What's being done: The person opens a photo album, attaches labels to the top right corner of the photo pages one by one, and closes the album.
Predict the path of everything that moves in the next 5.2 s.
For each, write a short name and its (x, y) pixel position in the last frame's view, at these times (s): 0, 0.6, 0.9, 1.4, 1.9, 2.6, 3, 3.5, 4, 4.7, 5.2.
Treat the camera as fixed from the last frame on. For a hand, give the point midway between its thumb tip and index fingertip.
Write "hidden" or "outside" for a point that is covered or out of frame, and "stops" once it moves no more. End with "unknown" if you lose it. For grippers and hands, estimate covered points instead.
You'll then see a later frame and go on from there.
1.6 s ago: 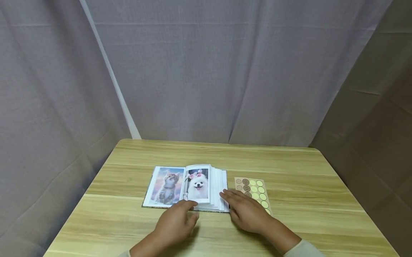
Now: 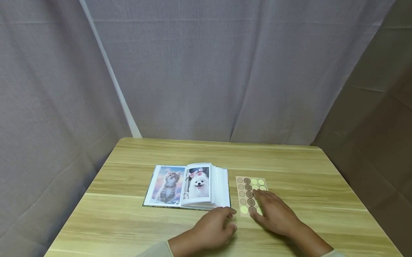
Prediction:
round tan sticker: (243, 202) (243, 202) (243, 202) (243, 202) (243, 202) hidden hidden hidden (249, 204) stops
left hand: (243, 219) (248, 210) (248, 205) (248, 202) (249, 204) (252, 210) (253, 209) (252, 209) (252, 207) stops
right hand: (258, 200) (258, 200) (257, 201) (258, 203) (258, 203) (257, 205) (257, 206) (257, 206) (258, 207) (259, 210) (261, 209)

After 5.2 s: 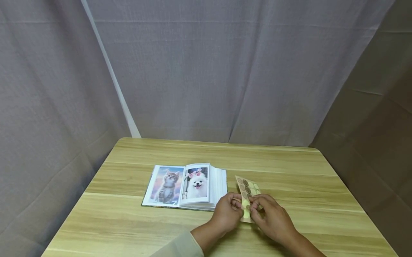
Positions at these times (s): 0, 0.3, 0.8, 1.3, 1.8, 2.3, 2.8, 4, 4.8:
round tan sticker: (248, 207) (248, 207) (248, 206) (248, 205) (249, 200) (248, 197) (246, 196) (224, 184) (214, 179)
left hand: (249, 204) (247, 204) (246, 206) (247, 210) (243, 212) (226, 199) (211, 201) unknown
right hand: (259, 209) (259, 208) (258, 209) (258, 207) (258, 200) (257, 199) (255, 197) (233, 184) (223, 177)

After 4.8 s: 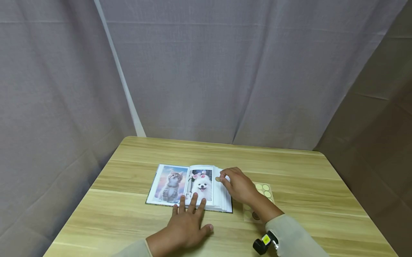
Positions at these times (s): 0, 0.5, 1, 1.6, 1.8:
round tan sticker: (218, 179) (209, 176) (203, 174) (200, 173) (198, 172)
right hand: (227, 178) (218, 174) (213, 173) (209, 171) (208, 170)

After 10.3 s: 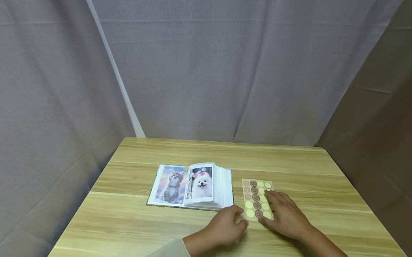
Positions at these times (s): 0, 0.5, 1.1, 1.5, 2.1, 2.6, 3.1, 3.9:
sheet of round stickers: (259, 200) (259, 200) (259, 202) (260, 203) (261, 206) (261, 208) stops
left hand: (251, 215) (254, 209) (254, 202) (253, 199) (257, 205) stops

